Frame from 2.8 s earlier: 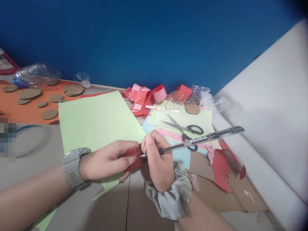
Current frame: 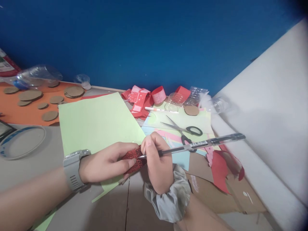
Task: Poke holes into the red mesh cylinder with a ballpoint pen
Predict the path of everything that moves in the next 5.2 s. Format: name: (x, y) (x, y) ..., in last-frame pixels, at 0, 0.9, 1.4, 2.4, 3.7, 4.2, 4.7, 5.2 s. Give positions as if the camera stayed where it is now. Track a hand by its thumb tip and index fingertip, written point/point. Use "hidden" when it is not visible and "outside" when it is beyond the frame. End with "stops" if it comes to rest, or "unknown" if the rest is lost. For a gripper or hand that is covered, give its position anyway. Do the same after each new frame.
black ballpoint pen: (192, 146) (189, 146) (191, 146) (189, 145) (194, 148) (197, 150) stops

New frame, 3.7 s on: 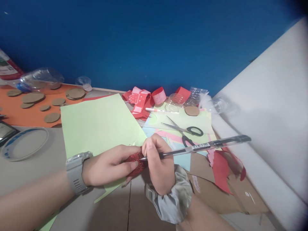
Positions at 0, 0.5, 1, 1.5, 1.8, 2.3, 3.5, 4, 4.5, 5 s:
black ballpoint pen: (194, 149) (197, 151) (198, 151) (199, 151) (199, 151) (198, 150) (196, 148) (196, 149) (198, 151) (207, 158)
left hand: (139, 166)/(140, 173) (139, 167)/(139, 173) (138, 167)/(139, 174) (138, 168)/(137, 173) (138, 168)/(138, 173) (140, 169)/(137, 173) (139, 169)/(137, 174) stops

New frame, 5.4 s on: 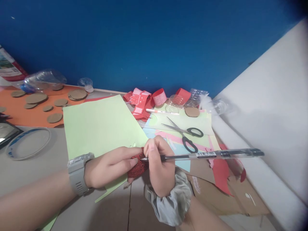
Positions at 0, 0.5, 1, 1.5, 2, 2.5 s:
black ballpoint pen: (202, 155) (201, 155) (199, 153) (198, 152) stops
left hand: (143, 158)/(140, 175) (140, 158)/(138, 175) (141, 159)/(135, 176) (141, 158)/(137, 175) (142, 159)/(139, 176) (140, 157)/(133, 176)
right hand: (149, 141)/(153, 159) (149, 140)/(153, 158) (150, 139)/(153, 158) (150, 139)/(154, 158) (150, 139)/(152, 158) (155, 136)/(155, 156)

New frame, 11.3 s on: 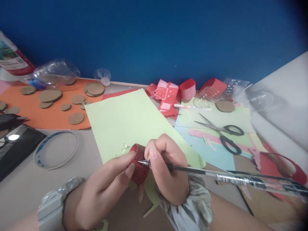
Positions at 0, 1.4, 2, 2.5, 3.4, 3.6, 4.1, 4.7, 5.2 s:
black ballpoint pen: (224, 176) (219, 169) (216, 201) (214, 168) (225, 180) (224, 182) (223, 180) (224, 181) (221, 177)
left hand: (130, 167)/(140, 154) (135, 165)/(140, 180) (135, 158)/(140, 182) (135, 162)/(135, 179) (135, 165)/(135, 183) (135, 165)/(135, 181) (134, 167)/(136, 178) (137, 167)/(135, 180) (134, 167)/(136, 175)
right hand: (152, 147)/(156, 164) (147, 146)/(152, 163) (145, 150)/(156, 156) (142, 148)/(153, 160) (145, 152)/(154, 166) (142, 151)/(152, 165) stops

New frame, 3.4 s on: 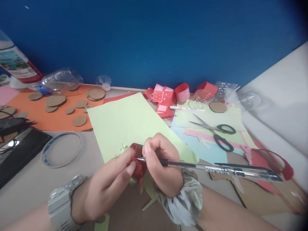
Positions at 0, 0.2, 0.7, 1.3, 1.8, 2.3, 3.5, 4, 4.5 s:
black ballpoint pen: (210, 168) (210, 170) (209, 169) (210, 169) (207, 166) (203, 166) (195, 160) (218, 190) (211, 175)
left hand: (134, 161)/(135, 177) (134, 161)/(134, 176) (133, 163)/(135, 173) (136, 162)/(134, 175) (133, 163)/(135, 171) (135, 161)/(136, 174) (136, 159)/(138, 177) stops
right hand: (143, 148)/(151, 160) (140, 148)/(149, 160) (140, 147)/(149, 159) (140, 146)/(150, 159) (141, 146)/(150, 159) (139, 146)/(150, 159) (139, 142)/(148, 157) (144, 148)/(152, 164) (144, 147)/(149, 162)

